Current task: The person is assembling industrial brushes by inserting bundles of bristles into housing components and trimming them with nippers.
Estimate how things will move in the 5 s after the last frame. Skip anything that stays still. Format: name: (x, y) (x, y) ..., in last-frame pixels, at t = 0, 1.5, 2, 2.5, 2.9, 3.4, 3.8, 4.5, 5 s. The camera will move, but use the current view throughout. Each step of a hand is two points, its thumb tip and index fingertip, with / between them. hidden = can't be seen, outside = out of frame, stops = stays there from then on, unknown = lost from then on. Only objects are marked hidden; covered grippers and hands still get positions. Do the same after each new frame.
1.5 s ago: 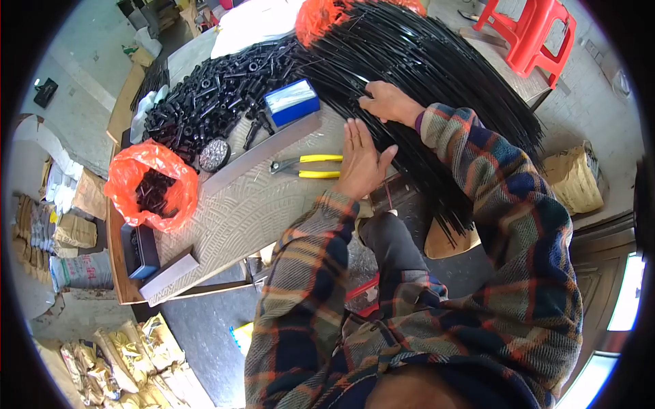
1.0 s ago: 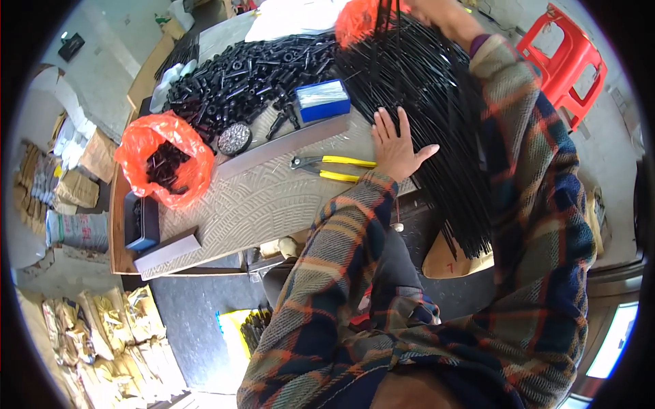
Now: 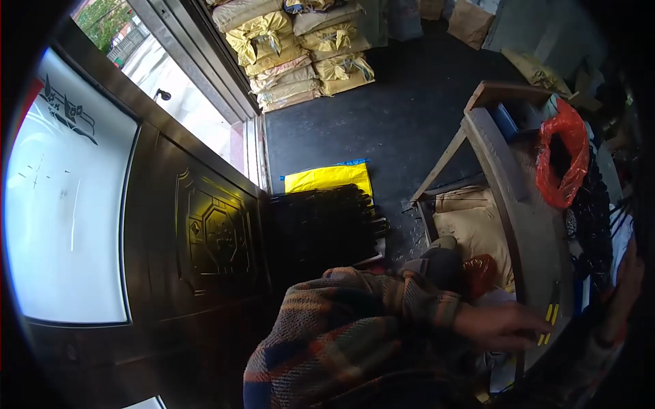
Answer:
bundle of thin black rods: hidden (423, 217) (425, 232) (451, 264) (440, 260) (451, 269) (481, 279) (478, 261) (455, 244)
single thin black rod: hidden hidden hidden hidden hidden hidden hidden (514, 246) (535, 257)
left hand: (518, 356)/(540, 340) (430, 250)/(441, 243) (432, 263)/(447, 254) (449, 300)/(466, 288) (440, 290)/(452, 284) (459, 287)/(468, 278) (485, 306)/(493, 293) (488, 284)/(496, 275) (469, 262)/(478, 250)

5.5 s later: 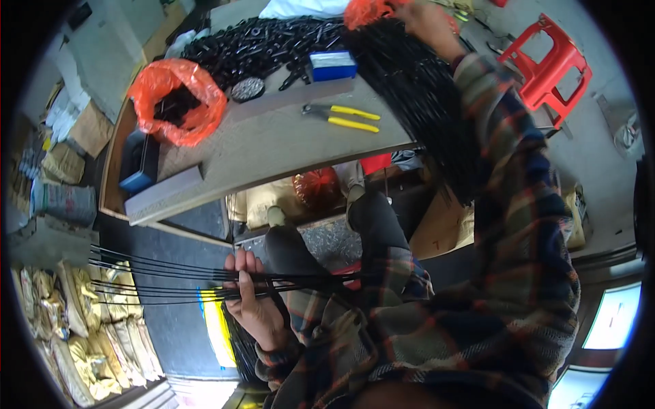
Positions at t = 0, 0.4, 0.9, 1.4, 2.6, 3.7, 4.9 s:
bundle of thin black rods: (246, 283) (252, 269) (229, 261) (222, 297) (305, 157) (285, 172) (286, 172)
left hand: (239, 278)/(226, 260) (254, 261)/(239, 244) (236, 252)/(232, 239) (234, 302)/(186, 306) (304, 206)/(305, 192) (301, 182)/(294, 137) (301, 182)/(285, 134)
right hand: (402, 19)/(406, 18) (405, 86)/(412, 79) (271, 276)/(274, 281) (277, 297)/(281, 298) (346, 222)/(330, 228) (309, 199)/(309, 187) (283, 87)/(279, 87)

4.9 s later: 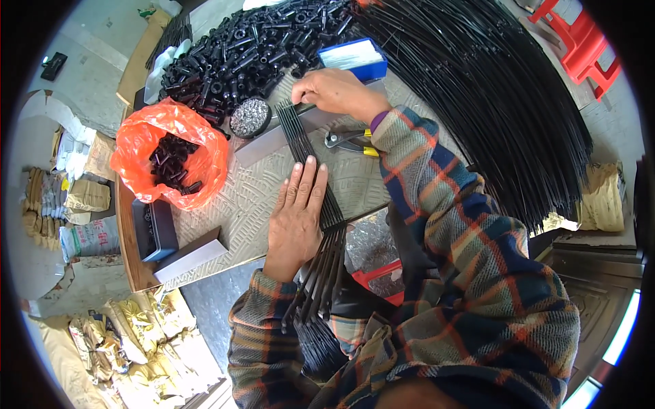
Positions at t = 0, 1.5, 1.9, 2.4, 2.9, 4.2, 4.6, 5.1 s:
bundle of thin black rods: (330, 217) (327, 221) (331, 220) (338, 213) (329, 218) (331, 234) stops
thin silver wire: (303, 105) (294, 104) (296, 103) (301, 100) (283, 108) (294, 115) stops
left hand: (348, 224)/(320, 168) (324, 216)/(317, 173) (343, 228)/(322, 170) (349, 231)/(317, 169) (349, 226)/(326, 169) (355, 251)/(326, 192) stops
right hand: (304, 96)/(297, 97) (315, 97)/(300, 99) (313, 96)/(300, 99) (294, 99)/(288, 94) (300, 89)/(298, 87) (312, 103)/(308, 105) stops

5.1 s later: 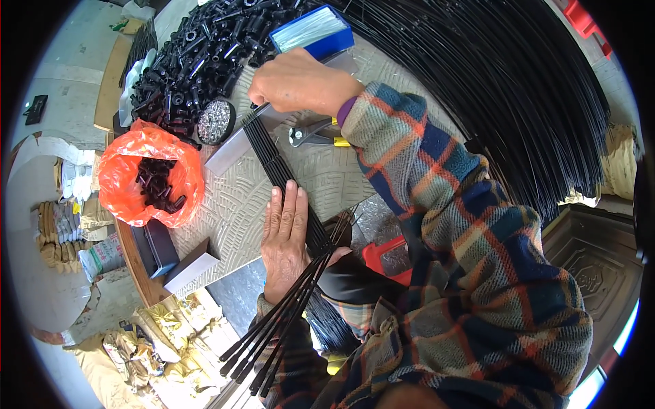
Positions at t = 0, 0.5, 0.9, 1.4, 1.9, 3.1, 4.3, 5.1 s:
bundle of thin black rods: (316, 237) (316, 238) (317, 238) (317, 239) (319, 236) (318, 239) (315, 214) (313, 208)
thin silver wire: (257, 110) (258, 113) (240, 117) (245, 121) (251, 115) (256, 113) (244, 111) (244, 111)
right hand: (277, 93)/(271, 99) (267, 99)/(262, 101) (265, 100)/(260, 99) (257, 101)/(261, 99) (270, 90)/(266, 91) (270, 97)/(267, 98) (313, 25)/(313, 25) (272, 67)/(277, 60)

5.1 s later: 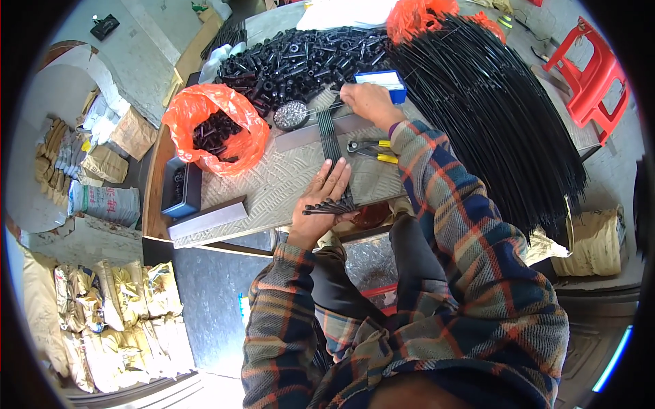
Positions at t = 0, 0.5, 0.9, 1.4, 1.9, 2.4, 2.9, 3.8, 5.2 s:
bundle of thin black rods: (343, 199) (352, 211) (356, 218) (358, 201) (352, 205) (361, 220) (356, 217) (351, 229) (341, 184)
thin silver wire: (336, 99) (363, 175) (353, 162) (349, 173) (350, 190) (327, 209) hidden hidden (382, 186)
left hand: (354, 215)/(349, 168) (354, 196)/(338, 136) (343, 172)/(350, 144) (336, 184)/(339, 161) (333, 196)/(339, 177) (361, 203)/(354, 183) (346, 198)/(341, 185) (359, 205)/(358, 192) (360, 211)/(350, 174)
right hand: (346, 96)/(350, 94) (390, 170)/(381, 164) (389, 164)/(371, 153) (392, 175)/(366, 169) (376, 190)/(379, 182) (377, 193)/(353, 179) (347, 208)/(323, 174) (329, 225)/(329, 196) (389, 162)/(394, 138)

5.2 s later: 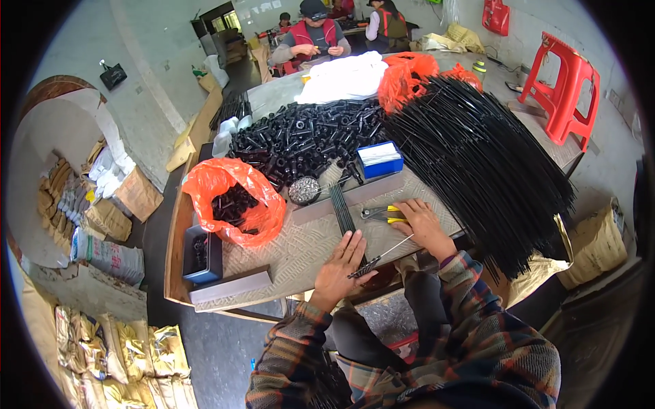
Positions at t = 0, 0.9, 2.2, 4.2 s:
bundle of thin black rods: (355, 251) (365, 261) (400, 334) (407, 341)
thin silver wire: (337, 183) hidden hidden (390, 303)
left hand: (374, 273)/(363, 241) (374, 269)/(359, 235) (380, 331)/(365, 320) (396, 314)/(395, 301)
right hand: (396, 226)/(398, 204) (368, 282)/(353, 255) (516, 373)/(518, 349) (401, 304)/(396, 301)

